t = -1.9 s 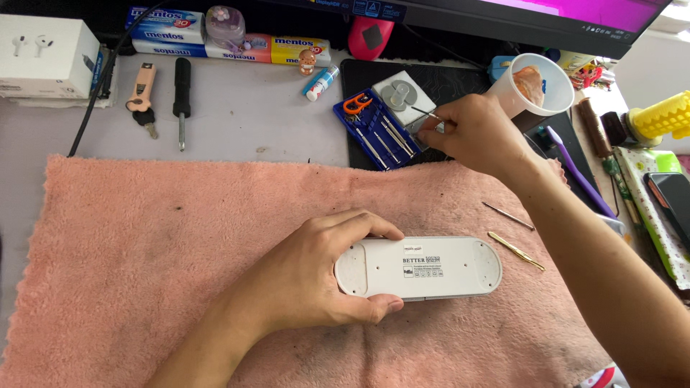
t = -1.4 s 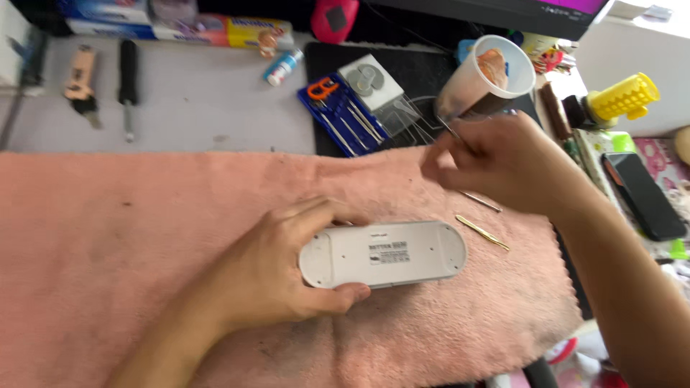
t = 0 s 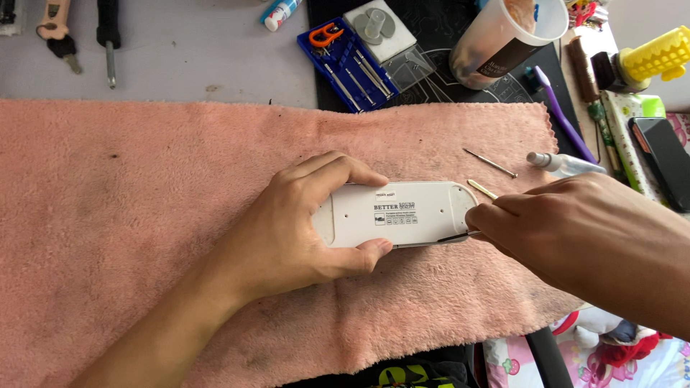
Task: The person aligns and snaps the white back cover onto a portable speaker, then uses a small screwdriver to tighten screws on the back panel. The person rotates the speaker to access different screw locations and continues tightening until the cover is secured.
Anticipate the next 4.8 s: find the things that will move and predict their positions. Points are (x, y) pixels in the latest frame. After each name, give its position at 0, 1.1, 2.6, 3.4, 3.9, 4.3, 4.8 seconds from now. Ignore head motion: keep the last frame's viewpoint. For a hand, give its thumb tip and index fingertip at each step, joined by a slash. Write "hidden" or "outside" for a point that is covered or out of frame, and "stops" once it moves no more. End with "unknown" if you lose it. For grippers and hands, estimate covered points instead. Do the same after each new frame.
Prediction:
white portable speaker: (395, 214) (389, 213) (408, 219) (403, 221) (406, 222) (399, 220) (404, 223)
small metal precision screwdriver with dark tip: (474, 233) (535, 212) (503, 231) hidden hidden hidden hidden
left hand: (385, 254)/(380, 196) (407, 272)/(448, 240) (467, 253)/(483, 237) (461, 258)/(481, 238) (477, 254)/(470, 240) (464, 255)/(467, 190) (462, 254)/(467, 192)
right hand: (503, 238)/(497, 241) (555, 227)/(520, 197) (543, 225)/(547, 254) (531, 230)/(547, 264) (522, 220)/(556, 270) (521, 229)/(535, 259) (556, 221)/(564, 269)

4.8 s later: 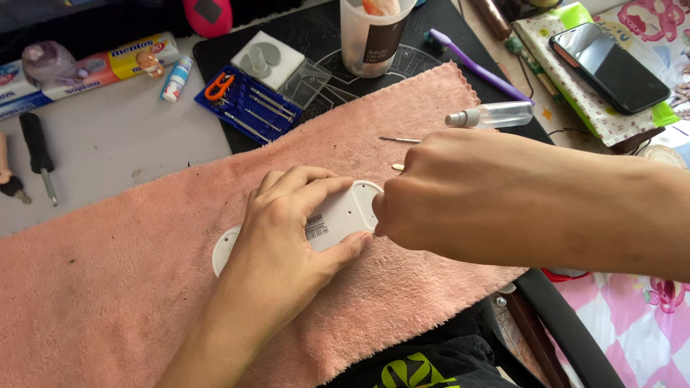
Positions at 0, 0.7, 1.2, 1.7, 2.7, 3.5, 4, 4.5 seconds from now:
white portable speaker: (302, 231) (298, 231) (297, 225) (270, 224) (265, 234) (313, 226) stops
small metal precision screwdriver with dark tip: hidden (329, 62) (298, 71) (299, 67) (334, 145) (435, 154) (459, 150) (399, 154)
left hand: (363, 240)/(354, 181) (351, 242)/(330, 188) (347, 240)/(322, 180) (288, 246)/(290, 178) (267, 192)/(258, 177) (358, 182)/(357, 179) (365, 184)/(375, 180) (347, 186)/(366, 183)
right hand: (439, 179)/(456, 222) (341, 72)/(328, 76) (283, 79)/(293, 77) (286, 75)/(297, 76) (285, 170)/(286, 185) (441, 168)/(417, 158) (442, 163)/(425, 156) (396, 161)/(391, 161)

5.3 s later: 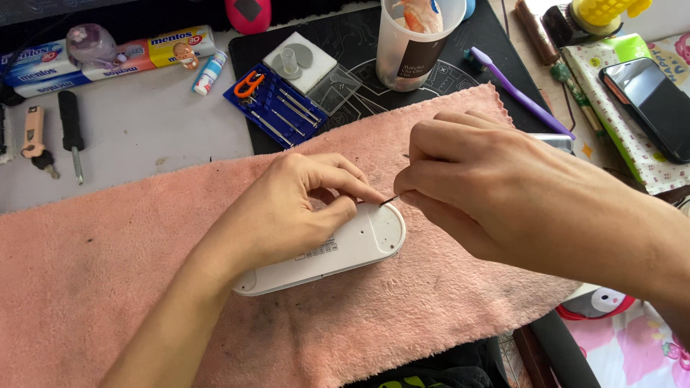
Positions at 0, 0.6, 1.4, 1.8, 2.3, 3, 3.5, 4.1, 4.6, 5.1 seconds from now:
small metal precision screwdriver with dark tip: (405, 193) (389, 198) (381, 200) (381, 199) (381, 199) (387, 191) (385, 187) (387, 189) (385, 189) (390, 195)
left hand: (345, 203)/(388, 207) (313, 200)/(382, 212) (310, 202)/(383, 212) (337, 205)/(374, 215) (365, 212)/(377, 213) (370, 217)/(380, 213) (368, 216)/(380, 211) (373, 214)/(386, 200) (372, 216)/(379, 203) (372, 217)/(372, 217)
right hand: (402, 197)/(417, 199) (392, 193)/(430, 201) (383, 203)/(428, 201) (427, 171)/(451, 199) (429, 169)/(438, 188) (421, 170)/(424, 194) (399, 172)/(429, 182) (364, 185)/(459, 152) (382, 191)/(411, 172) (382, 192)/(445, 165)

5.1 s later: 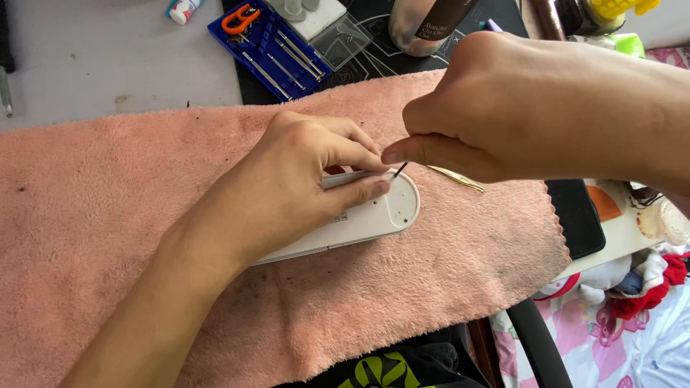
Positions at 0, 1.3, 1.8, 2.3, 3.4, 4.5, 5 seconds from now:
small metal precision screwdriver with dark tip: (404, 165) (399, 172) (399, 171) (401, 173) (422, 168) stops
left hand: (391, 186)/(388, 187) (388, 193)/(390, 186) (389, 191)/(395, 178) (390, 195)/(381, 181) (386, 255)/(368, 186) (407, 240)/(390, 174) (397, 241)/(386, 173)
right hand: (397, 161)/(469, 136) (397, 166)/(476, 152) (396, 170)/(455, 165) (392, 177)/(442, 162) (426, 173)/(474, 161) (426, 173)/(445, 175) (471, 157)/(456, 188)

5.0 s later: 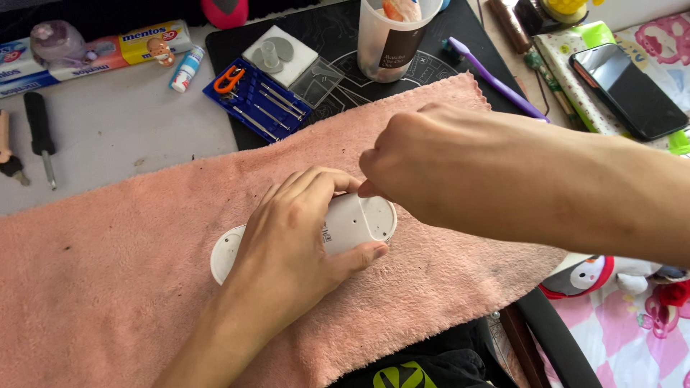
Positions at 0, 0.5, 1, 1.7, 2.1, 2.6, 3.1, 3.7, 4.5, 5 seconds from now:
small metal precision screwdriver with dark tip: (383, 183) (381, 183) (380, 182) (376, 186) (368, 192) (377, 186) (377, 185) (376, 184) (394, 172) (407, 164)
left hand: (378, 252)/(359, 192) (379, 255)/(357, 199) (381, 254)/(357, 198) (373, 256)/(362, 203) (379, 251)/(354, 213) (379, 252)/(354, 218) (377, 251)/(348, 224) (378, 252)/(360, 201) (383, 252)/(355, 204) (381, 254)/(365, 196)
right hand: (430, 168)/(422, 197) (366, 216)/(430, 182) (378, 210)/(389, 181) (422, 161)/(410, 184) (379, 185)/(422, 175) (424, 166)/(404, 181) (424, 159)/(420, 190) (387, 201)/(380, 180) (367, 192)/(420, 173) (402, 170)/(431, 172)

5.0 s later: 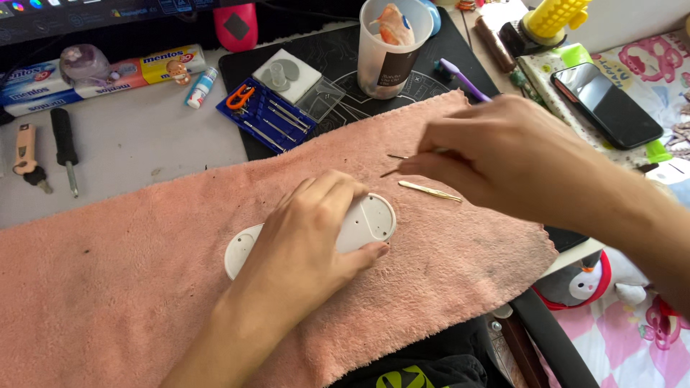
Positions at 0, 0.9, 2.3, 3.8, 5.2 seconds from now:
small metal precision screwdriver with dark tip: (408, 167) (452, 150) (398, 224) (253, 263) (221, 278)
left hand: (386, 251)/(370, 198) (306, 109)/(304, 112) (230, 280)/(233, 275) (223, 295)/(232, 282) (223, 295)/(232, 282)
right hand: (404, 171)/(430, 174) (429, 159)/(425, 153) (389, 226)/(382, 216) (236, 272)/(241, 270) (215, 288)/(233, 277)

